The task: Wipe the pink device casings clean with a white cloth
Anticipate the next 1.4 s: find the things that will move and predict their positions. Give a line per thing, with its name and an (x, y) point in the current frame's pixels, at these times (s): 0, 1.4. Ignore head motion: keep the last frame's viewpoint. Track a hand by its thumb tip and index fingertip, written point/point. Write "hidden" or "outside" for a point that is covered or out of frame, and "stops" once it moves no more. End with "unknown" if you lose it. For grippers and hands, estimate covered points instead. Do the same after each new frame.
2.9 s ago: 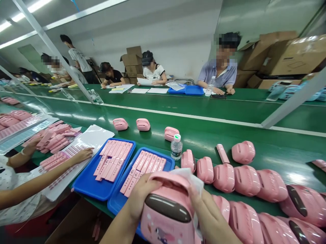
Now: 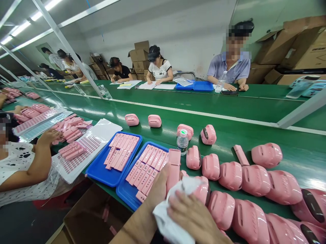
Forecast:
white cloth: (173, 210) (209, 167)
slim pink stick with buttons: (173, 173) (184, 170)
left hand: (172, 161)/(181, 168) (178, 155)/(192, 171)
right hand: (179, 221)/(170, 208) (208, 165)/(207, 164)

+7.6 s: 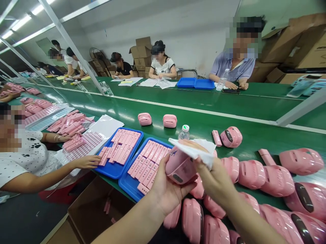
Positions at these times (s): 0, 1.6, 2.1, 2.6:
white cloth: (196, 149) (213, 151) (216, 155) (219, 162)
pink device casing with dark window: (181, 166) (196, 170) (201, 176) (201, 169)
left hand: (171, 155)/(186, 159) (210, 211)/(190, 146) (205, 212)/(188, 149) (197, 182)/(207, 156)
right hand: (190, 157)/(179, 147) (211, 152)/(202, 142) unknown

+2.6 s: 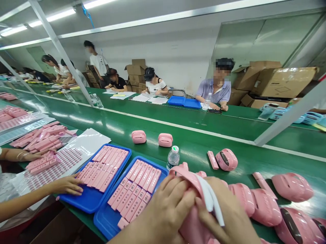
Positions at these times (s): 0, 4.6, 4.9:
white cloth: (211, 199) (194, 198) (198, 178)
pink device casing with dark window: (193, 207) (193, 146) (193, 146)
slim pink stick with buttons: hidden (183, 190) (208, 173)
left hand: (189, 222)/(199, 190) (181, 195)/(185, 184) (180, 142)/(181, 141)
right hand: (197, 198)/(193, 191) (179, 200)/(178, 183) (209, 165)/(203, 165)

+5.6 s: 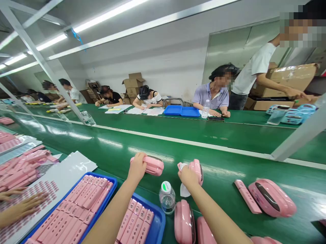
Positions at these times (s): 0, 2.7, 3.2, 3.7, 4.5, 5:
white cloth: (183, 180) hidden hidden hidden outside hidden
pink device casing with dark window: (196, 171) outside stops
pink device casing with dark window: (152, 165) hidden hidden hidden outside hidden
pink device casing with handle: (134, 162) (129, 202) stops

